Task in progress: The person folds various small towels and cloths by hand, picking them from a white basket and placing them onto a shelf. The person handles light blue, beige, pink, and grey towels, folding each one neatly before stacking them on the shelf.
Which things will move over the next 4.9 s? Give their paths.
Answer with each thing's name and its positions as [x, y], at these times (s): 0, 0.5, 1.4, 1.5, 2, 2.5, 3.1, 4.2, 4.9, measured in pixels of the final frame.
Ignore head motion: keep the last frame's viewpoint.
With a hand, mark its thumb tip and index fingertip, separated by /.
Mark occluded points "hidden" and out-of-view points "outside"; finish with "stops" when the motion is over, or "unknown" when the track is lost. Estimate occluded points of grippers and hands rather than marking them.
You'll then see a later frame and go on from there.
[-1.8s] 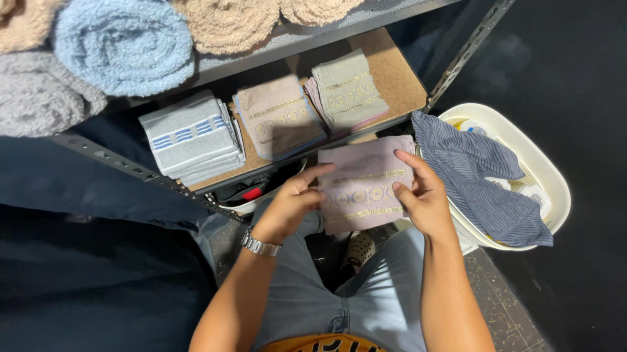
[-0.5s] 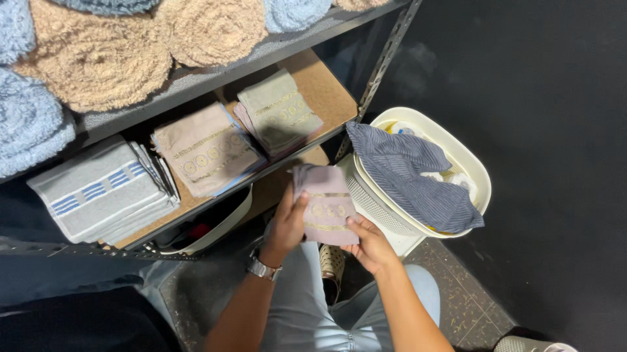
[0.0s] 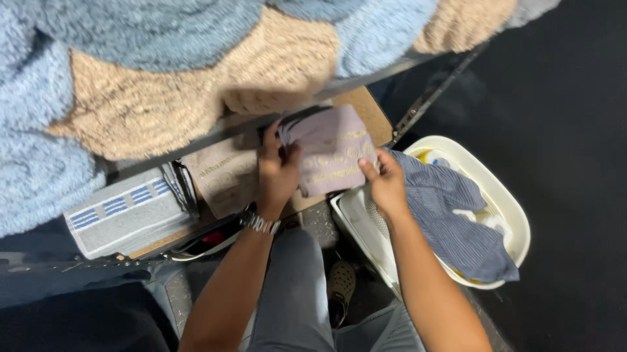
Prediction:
pink towel with gold pattern: [331, 152] [321, 146] [312, 135] stops
blue-grey striped towel: [446, 215] [446, 215] [444, 215] [443, 213] [441, 214] [442, 213] [436, 233] outside outside
left hand: [300, 153]/[288, 134] [290, 134]/[287, 138] [429, 240]/[425, 210] [442, 237]/[435, 210] [429, 240]/[423, 212] [434, 241]/[436, 225] [426, 285]/[447, 284] [457, 326]/[453, 321] [365, 272]/[361, 265]
right hand: [361, 165]/[364, 155] [344, 139]/[346, 137] [461, 265]/[475, 257] [458, 262]/[473, 255] [457, 263]/[472, 255] [458, 266]/[474, 256] [441, 294]/[479, 269] outside outside

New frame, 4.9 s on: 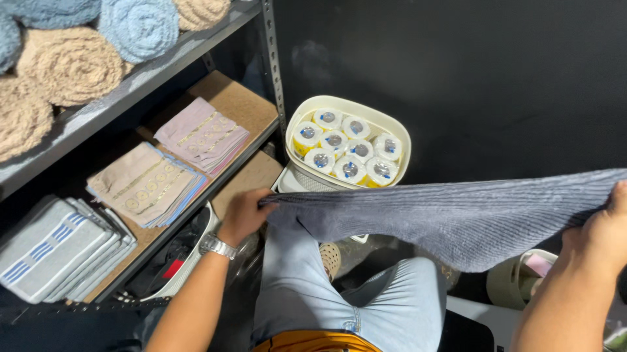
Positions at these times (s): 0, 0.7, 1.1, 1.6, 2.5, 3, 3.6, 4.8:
blue-grey striped towel: [451, 220] [341, 209] [287, 211] [260, 216] [294, 197] [347, 224] [380, 215] [469, 240]
left hand: [278, 211]/[274, 207] [160, 199]/[179, 204] [95, 231]/[121, 220] [203, 217]/[201, 215] [305, 212]/[308, 202] [343, 192]/[350, 196] [387, 147]/[397, 164] [471, 242]/[477, 193]
right hand: [620, 184]/[609, 167] [473, 155]/[475, 155] [412, 154]/[405, 157] [309, 192]/[312, 188] [309, 228]/[307, 221] [357, 251]/[353, 248] [410, 269]/[417, 271] [513, 244]/[527, 215]

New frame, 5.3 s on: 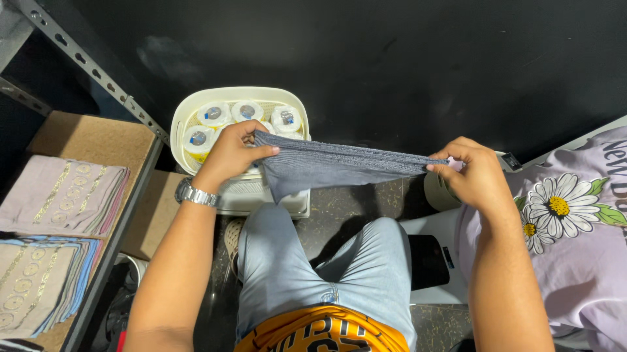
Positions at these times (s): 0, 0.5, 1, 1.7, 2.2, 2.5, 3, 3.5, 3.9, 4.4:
blue-grey striped towel: [343, 166] [346, 187] [327, 183] [294, 258] [280, 263] [261, 244] [262, 233] [262, 230] [244, 220] [255, 227]
left hand: [275, 158]/[273, 145] [272, 178]/[276, 173] [240, 192]/[246, 183] [226, 330]/[240, 296] [225, 325]/[225, 302] [191, 296]/[206, 287] [192, 262]/[200, 279] [189, 249]/[195, 253] [223, 227]/[211, 213] [242, 233]/[228, 222]
right hand: [429, 170]/[432, 165] [425, 179]/[427, 177] [417, 193]/[420, 191] [391, 307]/[362, 279] [354, 271]/[343, 258] [335, 237]/[336, 242] [324, 211]/[324, 222] [330, 208]/[329, 216] [270, 214]/[272, 195] [269, 232]/[277, 206]

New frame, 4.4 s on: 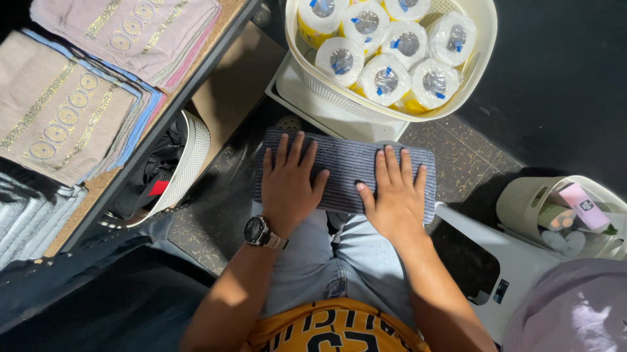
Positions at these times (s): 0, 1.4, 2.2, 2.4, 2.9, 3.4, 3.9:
blue-grey striped towel: [345, 174] [338, 177] [279, 173] [274, 224] [326, 233] [339, 228] [350, 209]
left hand: [328, 176]/[316, 149] [274, 161]/[254, 148] [255, 232]/[189, 180] [283, 237]/[220, 187] [300, 273]/[292, 226] [321, 236]/[338, 230] [318, 230]/[334, 203]
right hand: [359, 191]/[381, 160] [404, 184]/[406, 184] [322, 177]/[343, 165] [313, 270]/[321, 267] [358, 316]/[359, 286] [376, 239]/[356, 228] [377, 210]/[374, 204]

